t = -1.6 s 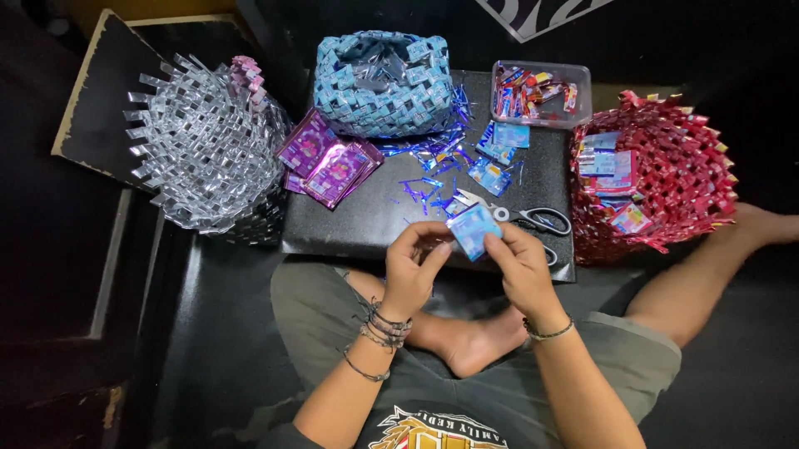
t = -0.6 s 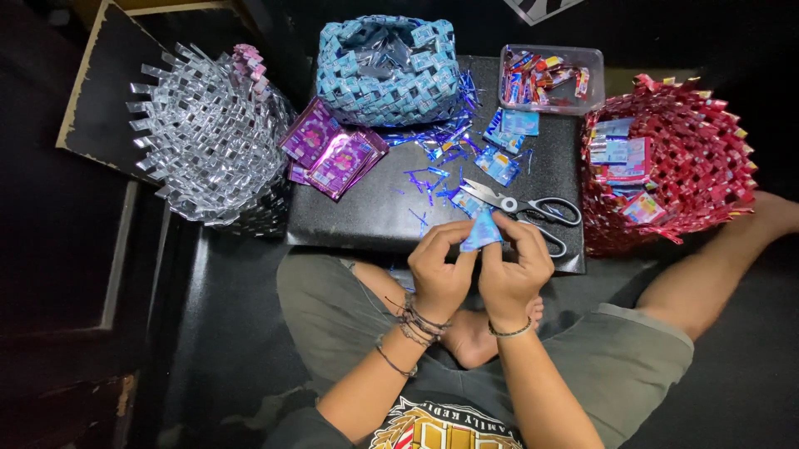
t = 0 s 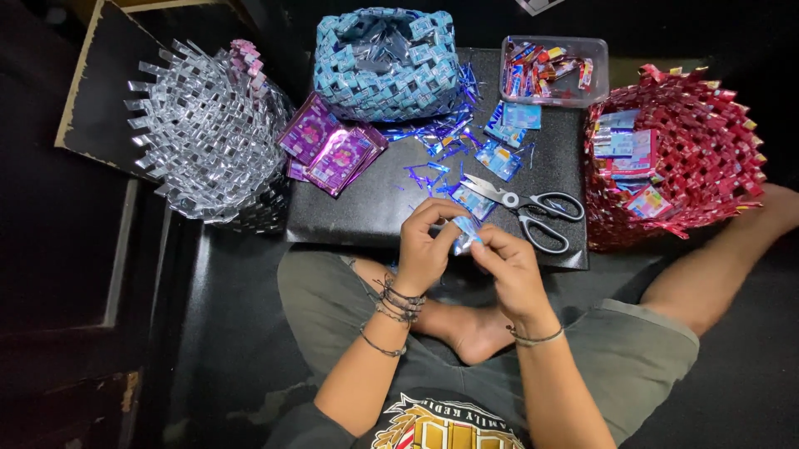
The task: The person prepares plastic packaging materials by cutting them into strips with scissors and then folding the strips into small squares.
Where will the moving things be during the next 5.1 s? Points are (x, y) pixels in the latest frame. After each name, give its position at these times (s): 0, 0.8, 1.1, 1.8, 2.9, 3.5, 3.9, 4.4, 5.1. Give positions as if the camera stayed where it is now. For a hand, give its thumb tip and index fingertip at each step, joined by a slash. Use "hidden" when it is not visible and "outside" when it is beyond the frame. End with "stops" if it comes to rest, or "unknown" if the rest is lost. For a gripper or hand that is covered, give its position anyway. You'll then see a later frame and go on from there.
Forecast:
blue sachet wrapper with silver lining: (466, 234) (470, 253) (487, 257) (471, 263) (469, 218) (460, 224) (465, 222) (477, 231) (465, 226)
left hand: (460, 221)/(469, 220) (460, 225)/(463, 249) (474, 245)/(483, 246) (456, 237)/(463, 246) (482, 234)/(459, 230) (456, 224)/(439, 251) (463, 229)/(447, 220) (481, 243)/(471, 226) (467, 234)/(459, 253)
right hand: (472, 244)/(470, 261) (491, 255)/(486, 251) (500, 248)/(497, 249) (495, 254)/(502, 230) (490, 229)/(501, 220) (508, 231)/(520, 217) (472, 239)/(483, 219) (494, 225)/(496, 206) (480, 239)/(481, 205)

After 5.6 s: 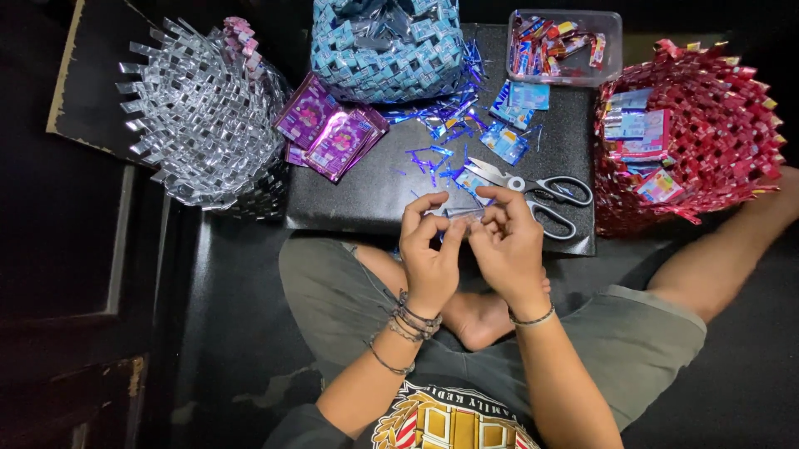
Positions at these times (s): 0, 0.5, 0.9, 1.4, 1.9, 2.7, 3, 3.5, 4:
blue sachet wrapper with silver lining: (464, 218) (464, 219) (462, 229) (458, 219) (464, 203) (469, 221) (476, 229) (479, 228) (488, 231)
left hand: (464, 214)/(460, 236) (465, 217)/(462, 238) (453, 211)/(454, 237) (448, 209)/(452, 227) (457, 215)/(459, 228) (457, 221)/(463, 194) (476, 220)/(471, 231) (472, 218)/(468, 234) (470, 221)/(478, 211)
right hand: (477, 229)/(478, 193) (482, 223)/(479, 193) (478, 230)/(483, 192) (468, 228)/(475, 189) (471, 223)/(488, 175) (482, 235)/(482, 194) (481, 226)/(501, 186) (487, 222)/(491, 222) (511, 221)/(503, 211)

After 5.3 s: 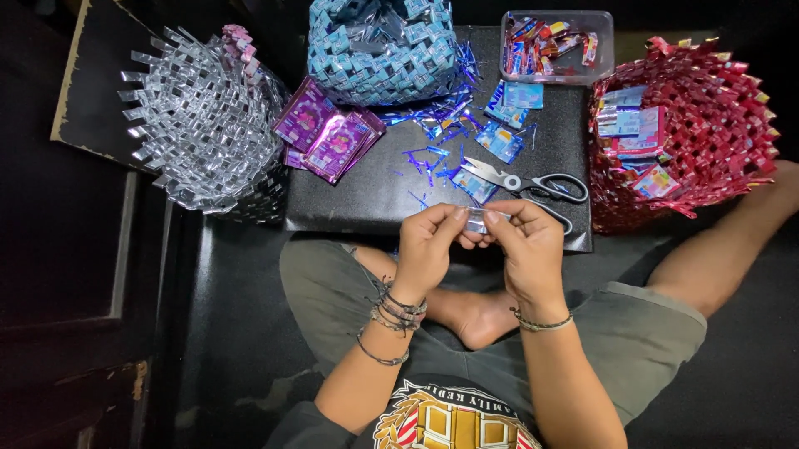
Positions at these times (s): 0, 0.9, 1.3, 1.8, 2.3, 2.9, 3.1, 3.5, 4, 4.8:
left hand: (463, 210)/(474, 222) (475, 215)/(478, 210) (475, 215)/(478, 214) (493, 218)/(490, 211) (464, 199)/(481, 211) (477, 206)/(488, 209) (469, 208)/(485, 211) (471, 211)/(483, 216) (470, 212)/(483, 215) (470, 209)/(485, 206)
right hand: (491, 214)/(491, 207) (493, 210)/(492, 205) (497, 206)/(497, 216) (501, 204)/(497, 219) (502, 205)/(498, 211) (505, 205)/(497, 213) (517, 204)/(501, 217) (520, 202)/(497, 210) (482, 214)/(481, 217) (488, 218)/(481, 216)

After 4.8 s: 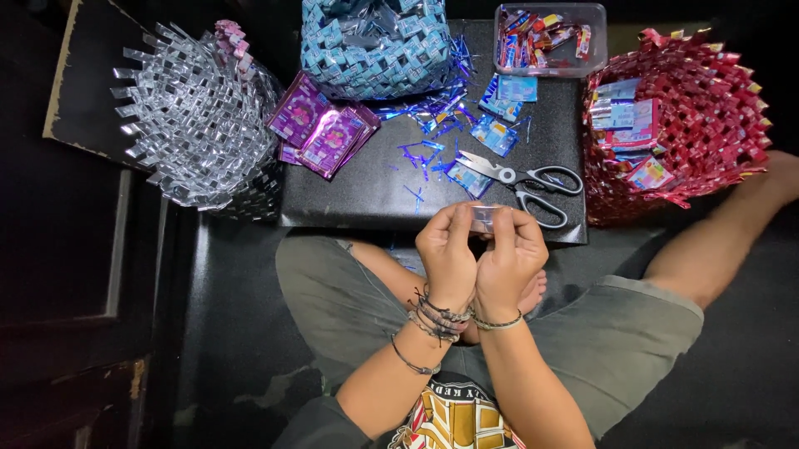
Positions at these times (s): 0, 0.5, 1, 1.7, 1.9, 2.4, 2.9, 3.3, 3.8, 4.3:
blue sachet wrapper with silver lining: (482, 220) (484, 218) (471, 208) (487, 212) (489, 213) (486, 211) (464, 216) (457, 215) (458, 218) (464, 226)
left hand: (464, 205)/(479, 202) (479, 210)/(480, 205) (448, 196)/(459, 191) (471, 228)/(468, 200) (472, 229)/(470, 202) (466, 220)/(475, 205) (447, 218)/(457, 200) (440, 219)/(451, 199) (442, 219)/(453, 200) (452, 218)/(463, 198)
right hand: (482, 214)/(476, 212) (486, 214)/(475, 209) (487, 204)/(473, 197) (502, 211)/(513, 203) (504, 214)/(520, 209) (506, 215)/(513, 207) (484, 222)/(477, 204) (470, 226)/(463, 213) (472, 224)/(469, 210) (482, 226)/(477, 234)

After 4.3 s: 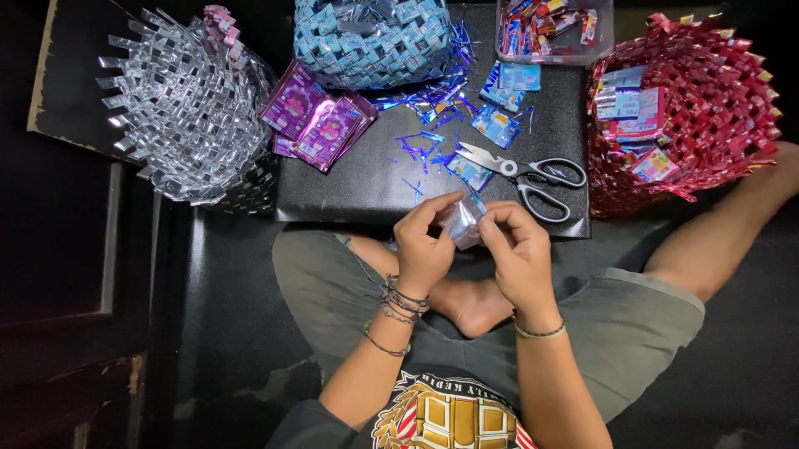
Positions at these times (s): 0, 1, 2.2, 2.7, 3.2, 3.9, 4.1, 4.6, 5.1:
blue sachet wrapper with silver lining: (464, 220) (480, 238) (506, 253) (524, 297) (528, 304) (514, 299) (512, 276) (512, 259) (488, 227)
left hand: (452, 211)/(463, 191) (473, 223)/(475, 218) (488, 231)/(494, 233) (525, 296)/(510, 286) (518, 305)/(520, 296) (488, 327)/(480, 283) (479, 287)/(482, 263) (494, 273)/(525, 225) (482, 198)/(492, 193)
right hand: (483, 219)/(478, 227) (478, 246)/(503, 221) (531, 235)/(536, 236) (534, 286)/(551, 290) (530, 285)/(552, 295) (558, 318)/(550, 308) (548, 293)/(548, 287) (522, 258)/(539, 244) (502, 237)/(514, 206)

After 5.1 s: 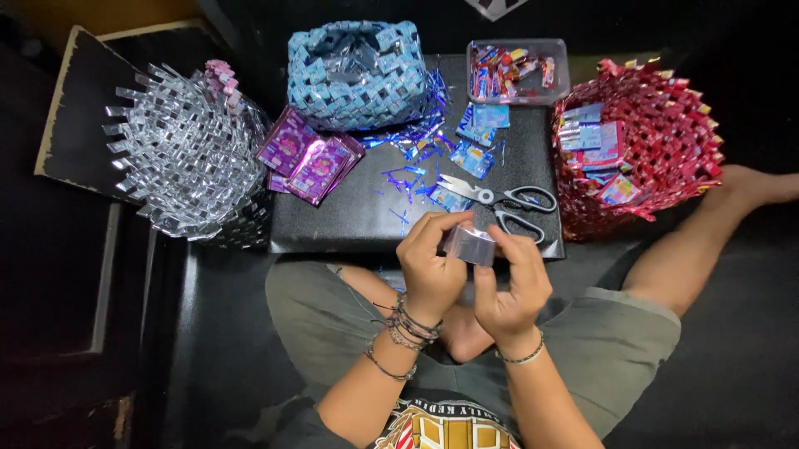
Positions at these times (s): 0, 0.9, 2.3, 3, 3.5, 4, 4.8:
blue sachet wrapper with silver lining: (471, 244) (450, 237) (487, 262) (500, 260) (477, 266) stops
left hand: (463, 219)/(472, 214) (437, 229)/(450, 222) (474, 245)/(480, 234) (489, 247)/(484, 252) (465, 255)/(453, 271) (461, 264)/(450, 269) (451, 252)/(445, 278)
right hand: (483, 252)/(492, 225) (464, 251)/(463, 227) (511, 259)/(507, 261) (514, 279)/(533, 239) (490, 279)/(494, 249) (482, 286)/(487, 273) (490, 301)/(496, 248)

